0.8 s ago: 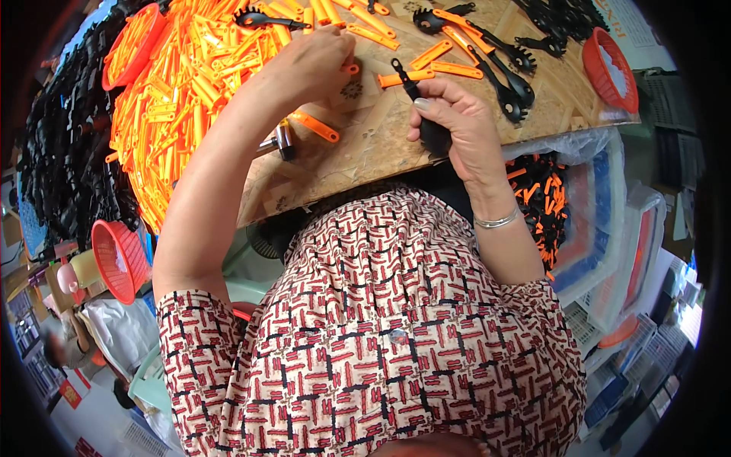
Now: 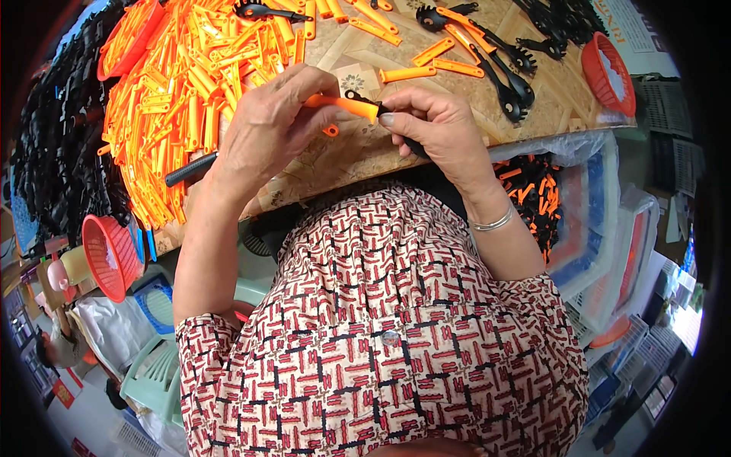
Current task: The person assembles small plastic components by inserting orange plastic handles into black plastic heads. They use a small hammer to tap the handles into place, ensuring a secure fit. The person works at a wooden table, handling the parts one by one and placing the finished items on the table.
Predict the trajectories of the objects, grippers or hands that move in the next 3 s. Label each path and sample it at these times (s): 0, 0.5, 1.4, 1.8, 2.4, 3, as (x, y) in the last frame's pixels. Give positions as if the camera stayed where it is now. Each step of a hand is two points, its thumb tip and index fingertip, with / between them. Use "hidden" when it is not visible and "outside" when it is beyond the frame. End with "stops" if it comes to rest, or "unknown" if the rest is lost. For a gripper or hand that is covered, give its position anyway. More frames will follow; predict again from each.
black plastic utensil head: (402, 131) (396, 131) (393, 134) (476, 154) hidden hidden
orange plastic handle: (343, 105) (339, 110) (343, 118) (426, 149) hidden hidden
orange plastic handle: (408, 73) (408, 73) (408, 73) (408, 73) (384, 83) (338, 85)
left hand: (336, 111)/(331, 87) (329, 119)/(326, 98) (343, 124)/(328, 116) (389, 113)/(378, 94) (380, 86)/(378, 72) (337, 84)/(329, 71)
right hand: (384, 117)/(377, 108) (382, 126)/(375, 121) (384, 138)/(378, 132) (472, 156)/(471, 147) (479, 67)/(480, 59) outside

